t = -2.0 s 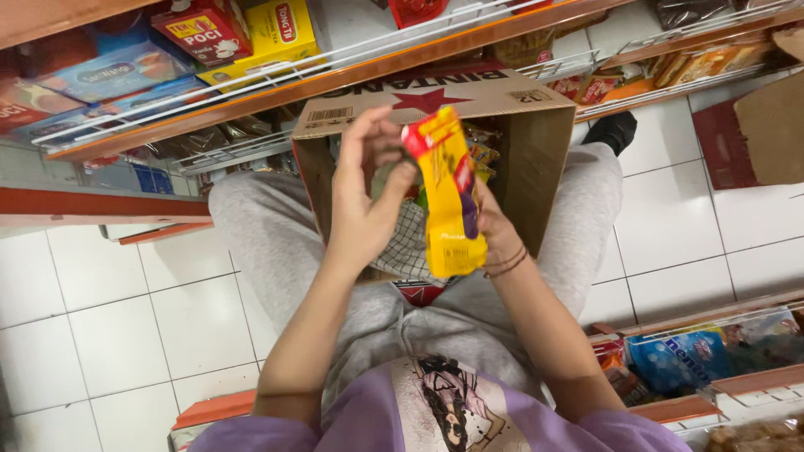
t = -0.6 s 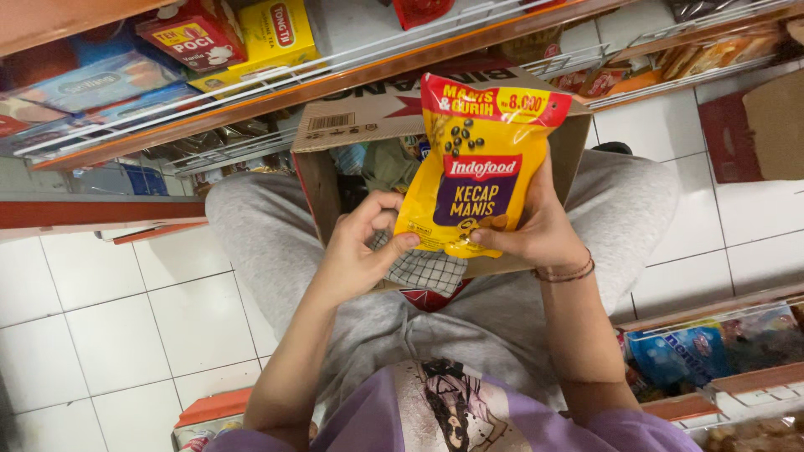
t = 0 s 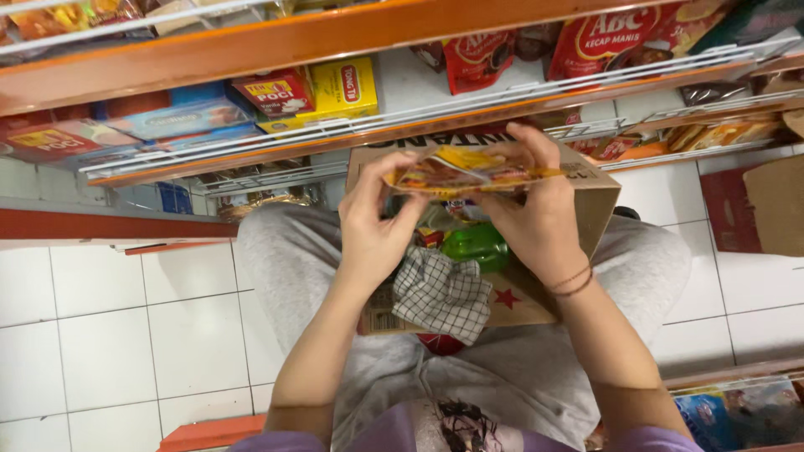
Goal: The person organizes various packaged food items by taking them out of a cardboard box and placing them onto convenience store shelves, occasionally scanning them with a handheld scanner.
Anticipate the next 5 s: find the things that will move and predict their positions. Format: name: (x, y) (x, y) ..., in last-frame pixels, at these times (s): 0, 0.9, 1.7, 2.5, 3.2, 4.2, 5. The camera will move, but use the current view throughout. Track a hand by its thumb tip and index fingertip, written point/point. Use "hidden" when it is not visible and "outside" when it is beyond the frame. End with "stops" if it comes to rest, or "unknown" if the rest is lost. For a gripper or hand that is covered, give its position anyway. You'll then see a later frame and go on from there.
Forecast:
large yellow Kecap Manis pouch: (467, 172) (457, 95) (406, 104) stops
small yellow Kecap Manis pouch: hidden hidden hidden hidden hidden (462, 237) (470, 114)
left hand: (421, 195)/(408, 160) (412, 97)/(397, 64) (419, 112)/(357, 55) (437, 214)/(432, 196) (456, 240)/(456, 240) (458, 250)/(472, 248) (451, 104)/(460, 78)
right hand: (474, 194)/(515, 129) (470, 86)/(485, 59) (473, 84)/(475, 61) (553, 255)/(551, 248) (530, 261)/(530, 251) (477, 287)/(492, 264) (512, 95)/(527, 80)

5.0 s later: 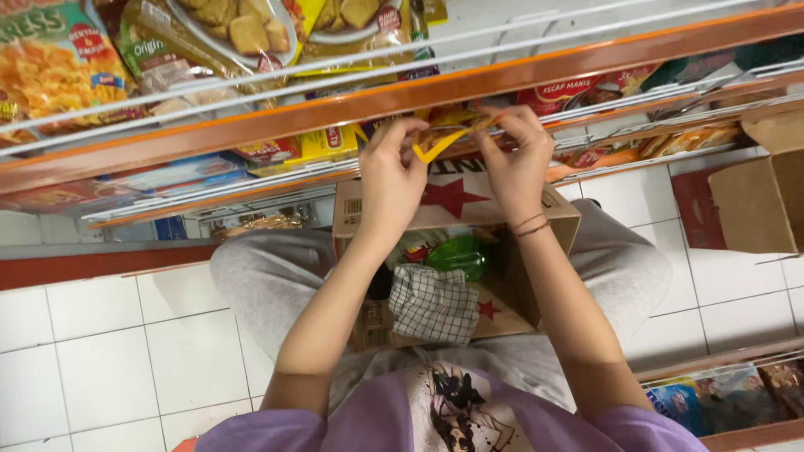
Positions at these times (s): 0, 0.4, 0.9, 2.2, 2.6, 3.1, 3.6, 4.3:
small yellow Kecap Manis pouch: (446, 137) (437, 124) (426, 127) (417, 128) stops
checkered cloth: (433, 304) (433, 304) (433, 304) (433, 304) (433, 304) (440, 318) (396, 285) (375, 256)
left hand: (418, 151)/(424, 128) (419, 128)/(416, 116) (399, 128)/(393, 126) (398, 130)/(381, 124) (421, 216)/(417, 207) (457, 339)/(447, 295) (409, 322)/(418, 295) (395, 282)/(386, 253)
right hand: (477, 135)/(489, 122) (465, 112)/(480, 106) (462, 119)/(459, 107) (503, 94)/(514, 89) (536, 167)/(544, 165) (496, 266)/(496, 261) (447, 241)/(453, 228) (469, 247)/(472, 244)

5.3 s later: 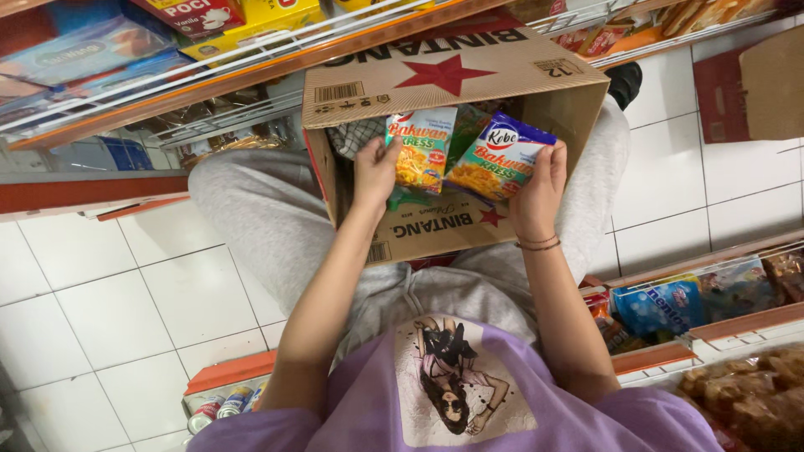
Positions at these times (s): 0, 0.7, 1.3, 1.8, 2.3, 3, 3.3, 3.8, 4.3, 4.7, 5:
Kobe Bakwan Kress packet: (500, 158) (412, 171) outside outside outside outside stops
Kobe Bakwan Kress packet: (420, 149) (410, 147) (402, 145) stops
left hand: (398, 140)/(398, 143) (364, 142)/(372, 150) (59, 84)/outside outside outside outside outside outside outside outside outside
right hand: (550, 145)/(539, 142) (410, 201)/(426, 157) (189, 84)/outside outside outside outside outside outside outside outside outside

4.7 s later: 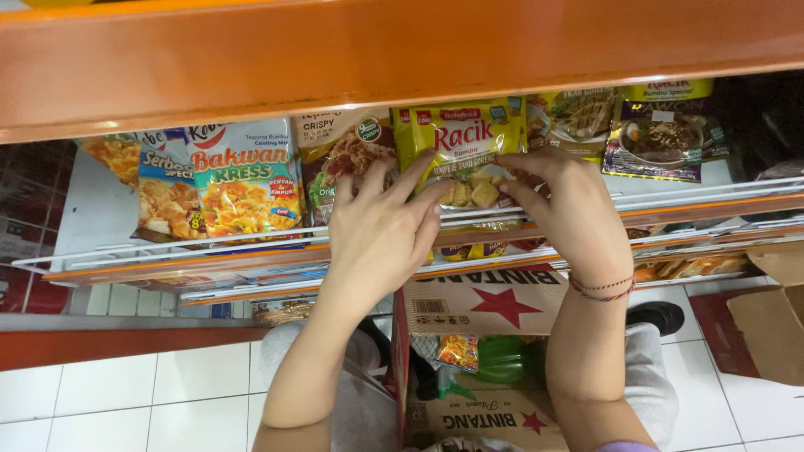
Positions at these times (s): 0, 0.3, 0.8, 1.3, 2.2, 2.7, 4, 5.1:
Kobe Bakwan Kress packet: (459, 352) (459, 352) (459, 352) (459, 352) (502, 412) (498, 428) (285, 224) (236, 202)
yellow Racik seasoning packet: (467, 157) (464, 158) (458, 172) stops
left hand: (435, 207)/(442, 183) (436, 215)/(438, 192) (445, 239)/(451, 214) (486, 442)/(494, 416) outside/(501, 440) (488, 436)/(481, 435) (186, 320)/(143, 294) (177, 277)/(147, 254)
right hand: (505, 184)/(504, 157) (512, 187)/(513, 161) (545, 248)/(589, 232) (571, 398)/(587, 389) (508, 411)/(491, 406) (524, 427)/(510, 428) (272, 273)/(271, 265) (253, 255)/(251, 236)

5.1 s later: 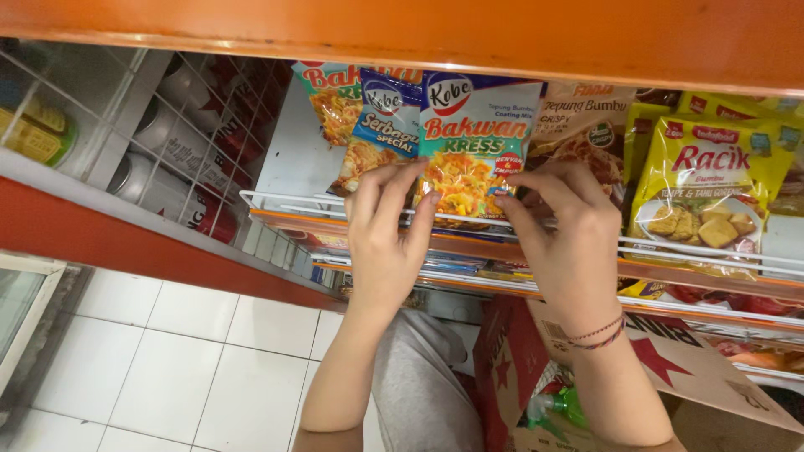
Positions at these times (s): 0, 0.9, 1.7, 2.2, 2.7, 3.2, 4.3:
checkered cloth: (544, 382) (544, 382) (611, 441) outside outside stops
olive green cloth: hidden hidden (559, 398) (551, 377) (560, 411) (533, 421) (508, 357)
red Poci tea box: hidden hidden (570, 416) (570, 416) (549, 391) (533, 371) (623, 398)
left hand: (432, 197)/(423, 166) (584, 449)/(593, 430) outside/(612, 435) (541, 374)/(540, 362) (554, 416)/(552, 404) (540, 434)/(535, 419) (562, 403)/(571, 370)
right hand: (505, 199)/(514, 179) outside/(702, 437) outside/(659, 431) outside (553, 390)/(546, 367) (542, 403)/(524, 364) outside/(683, 416)

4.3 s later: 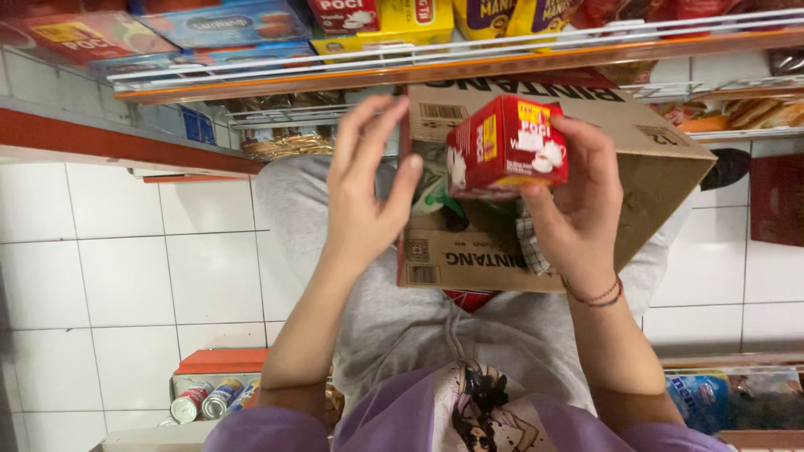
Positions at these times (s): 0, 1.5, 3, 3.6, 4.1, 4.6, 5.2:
olive green cloth: (428, 161) (428, 161) (428, 161) (428, 161) (427, 171) (439, 186) (582, 247)
red Poci tea box: (506, 148) outside (457, 56) stops
beige Finna seasoned flour packet: hidden hidden (490, 160) (568, 230) (582, 248) (582, 245) (648, 269)
left hand: (414, 161)/(404, 108) (327, 19)/outside (481, 155)/(468, 135) (565, 245)/(579, 238) (465, 219)/(469, 197) (466, 223)/(452, 218) (637, 303)/(612, 266)
right hand: (520, 183)/(554, 128) (430, 16)/outside (616, 243)/(616, 229) (553, 256)/(573, 220) (598, 235)/(583, 223) (617, 240)/(599, 216) (681, 284)/(617, 234)

